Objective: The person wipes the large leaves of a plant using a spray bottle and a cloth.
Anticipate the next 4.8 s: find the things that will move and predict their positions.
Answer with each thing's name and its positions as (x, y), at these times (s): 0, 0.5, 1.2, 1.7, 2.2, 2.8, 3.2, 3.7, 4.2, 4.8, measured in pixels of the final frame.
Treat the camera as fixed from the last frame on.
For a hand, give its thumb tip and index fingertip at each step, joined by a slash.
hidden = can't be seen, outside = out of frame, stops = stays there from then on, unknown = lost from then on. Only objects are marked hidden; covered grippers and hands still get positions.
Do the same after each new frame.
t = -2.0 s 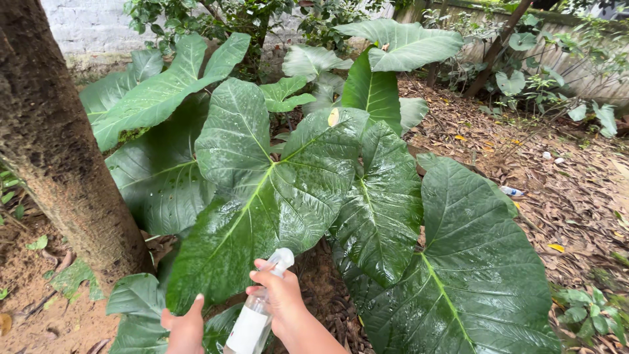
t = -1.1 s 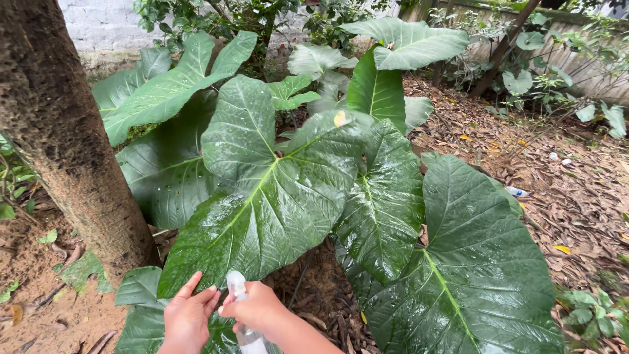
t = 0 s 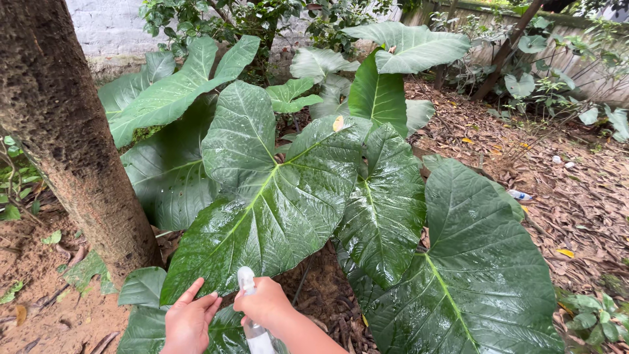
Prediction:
clear spray bottle with white nozzle: (255, 324) (259, 321) (258, 315) (267, 306) (280, 285) (262, 274) (271, 304) (268, 325) stops
left hand: (211, 295)/(202, 280) (209, 298)/(201, 283) (209, 300)/(200, 285) (204, 296)/(198, 283) (209, 287)/(199, 275) (221, 267)/(226, 279) (230, 278)/(229, 283) (225, 283)/(222, 289) (225, 284)/(222, 292) (225, 286)/(221, 294)
right hand: (236, 304)/(239, 301) (239, 302)/(243, 294) (236, 290)/(241, 282) (248, 290)/(262, 268) (266, 285)/(266, 263) (260, 278)/(262, 259) (252, 292)/(260, 270) (249, 312)/(251, 299) (256, 308)/(260, 300) (255, 300)/(261, 298)

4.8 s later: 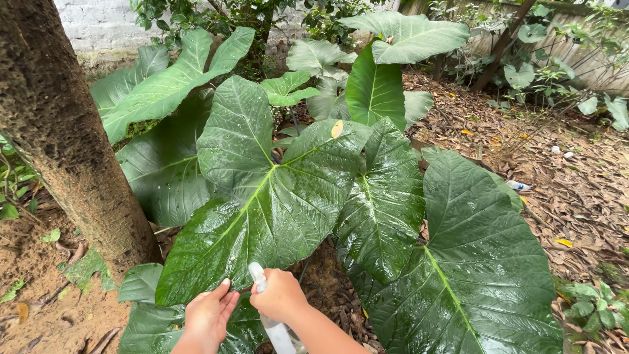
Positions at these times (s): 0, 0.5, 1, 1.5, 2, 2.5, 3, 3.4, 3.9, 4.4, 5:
clear spray bottle with white nozzle: (271, 316) (266, 322) (268, 313) (269, 305) (272, 290) (286, 300) (280, 297) (278, 295) (281, 309) (273, 318) (273, 308)
left hand: (225, 282)/(221, 290) (227, 283)/(224, 291) (225, 283)/(221, 293) (223, 285)/(221, 293) (222, 287)/(221, 295) (220, 284)/(220, 290) (208, 273)/(213, 276) (228, 271)/(226, 278) (239, 276)/(237, 280) (236, 278)/(236, 282) (233, 283)/(232, 289)
right hand: (255, 295)/(261, 293) (249, 303)/(255, 300) (252, 292)/(258, 289) (250, 282)/(253, 279) (252, 266)/(259, 259) (274, 269)/(289, 261) (274, 262)/(278, 252) (270, 259)/(274, 247) (260, 283)/(269, 272) (251, 300)/(259, 294) (248, 284)/(258, 282)

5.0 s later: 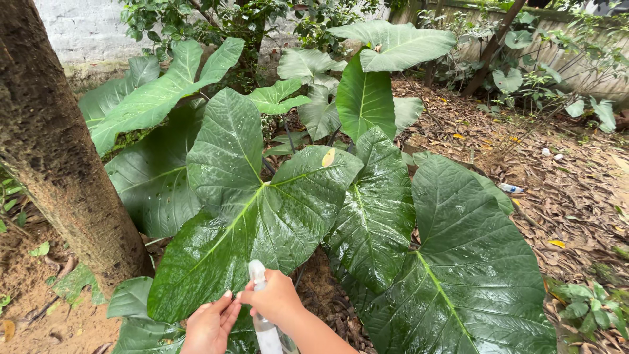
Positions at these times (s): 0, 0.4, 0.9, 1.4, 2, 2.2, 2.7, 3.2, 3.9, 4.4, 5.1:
clear spray bottle with white nozzle: (265, 320) (268, 314) (271, 296) (276, 287) (280, 271) (276, 270) (278, 273) (279, 276) (267, 306) (273, 306) (280, 305)
left hand: (226, 295)/(225, 301) (226, 294)/(227, 300) (227, 295)/(227, 300) (237, 298)/(237, 304) (243, 304)/(242, 317) (244, 302)/(244, 317) (242, 302)/(240, 314) (242, 303)/(240, 316) (225, 294)/(228, 295) stops
right hand: (240, 296)/(250, 293) (242, 286)/(256, 281) (246, 268)/(259, 262) (252, 263)/(262, 258) (254, 252)/(265, 243) (253, 252)/(262, 249) (255, 255)/(264, 250) (255, 262)/(263, 256) (246, 308)/(255, 300) (255, 308)/(265, 301) (258, 291)/(271, 287)

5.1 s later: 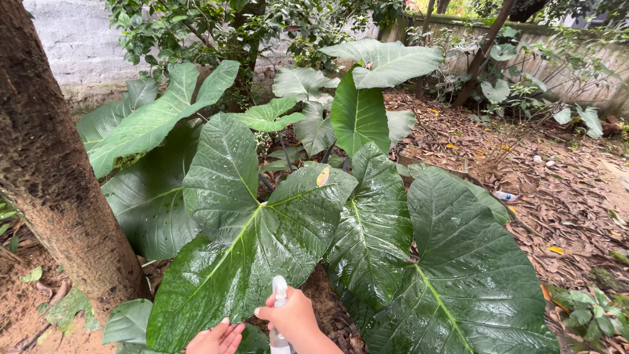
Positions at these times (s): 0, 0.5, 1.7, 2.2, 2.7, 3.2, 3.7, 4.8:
clear spray bottle with white nozzle: (280, 325) (286, 329) (273, 338) outside outside outside outside (280, 345)
left hand: (227, 316)/(231, 319) (219, 317)/(222, 322) (244, 295)/(211, 305) (245, 301)/(207, 317) (244, 307)/(207, 319) (244, 311)/(207, 321) (245, 307)/(217, 312) (240, 311)/(210, 318)
right hand: (258, 311)/(271, 306) (274, 299)/(281, 290) (258, 303)/(261, 289) (246, 334)/(252, 326) (249, 331)/(255, 327) (251, 326)/(259, 322) (249, 327)/(254, 322) (255, 322)/(261, 316)

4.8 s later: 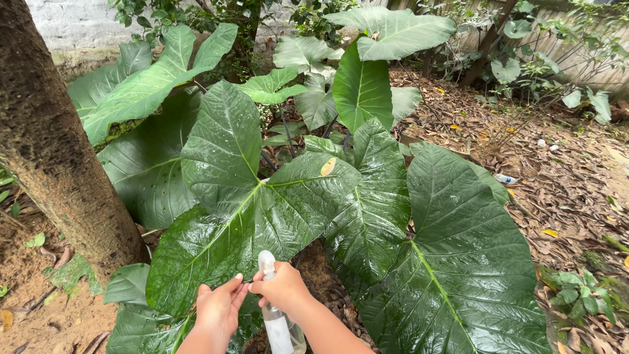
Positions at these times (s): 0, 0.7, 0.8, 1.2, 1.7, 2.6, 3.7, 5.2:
left hand: (238, 279)/(209, 285) (235, 283)/(209, 284) (235, 284)/(211, 285) (235, 284)/(217, 285) (234, 287)/(217, 288) (233, 286)/(201, 294) (226, 287)/(192, 295) (226, 287)/(193, 293)
right hand: (253, 288)/(258, 284) (254, 278)/(260, 275) (253, 276)/(259, 270) (254, 272)/(261, 266) (255, 273)/(264, 265) (258, 282)/(268, 273) (263, 298)/(268, 291) (264, 294)/(271, 285)

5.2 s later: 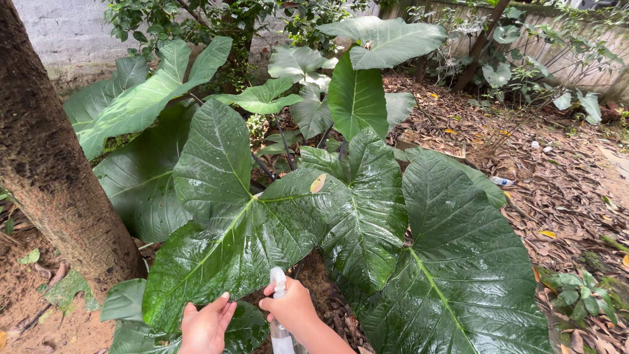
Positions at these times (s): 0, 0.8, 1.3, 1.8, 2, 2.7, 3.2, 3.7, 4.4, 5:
clear spray bottle with white nozzle: (282, 324) (281, 315) (281, 312) (282, 286) (279, 286) (277, 289) (283, 293) (286, 298) (287, 305) (287, 304)
large elephant ear leaf with a yellow spot: (243, 216) (243, 217) (243, 207) (245, 202) (247, 199) (251, 204) (251, 202) (245, 204) (246, 205) (244, 210)
left hand: (224, 298)/(190, 306) (224, 301)/(189, 309) (223, 282)/(196, 288) (222, 268)/(201, 266) (215, 265)/(199, 277) (264, 260)/(262, 239) (262, 258)/(264, 246) (256, 262)/(259, 257) (255, 265)/(259, 260) (253, 269)/(257, 264)
right hand: (262, 305)/(269, 295) (261, 289)/(269, 280) (257, 284)/(266, 275) (275, 252)/(280, 235) (272, 252)/(279, 237) (265, 256)/(268, 244) (265, 264)/(268, 253) (267, 276)/(272, 276) stops

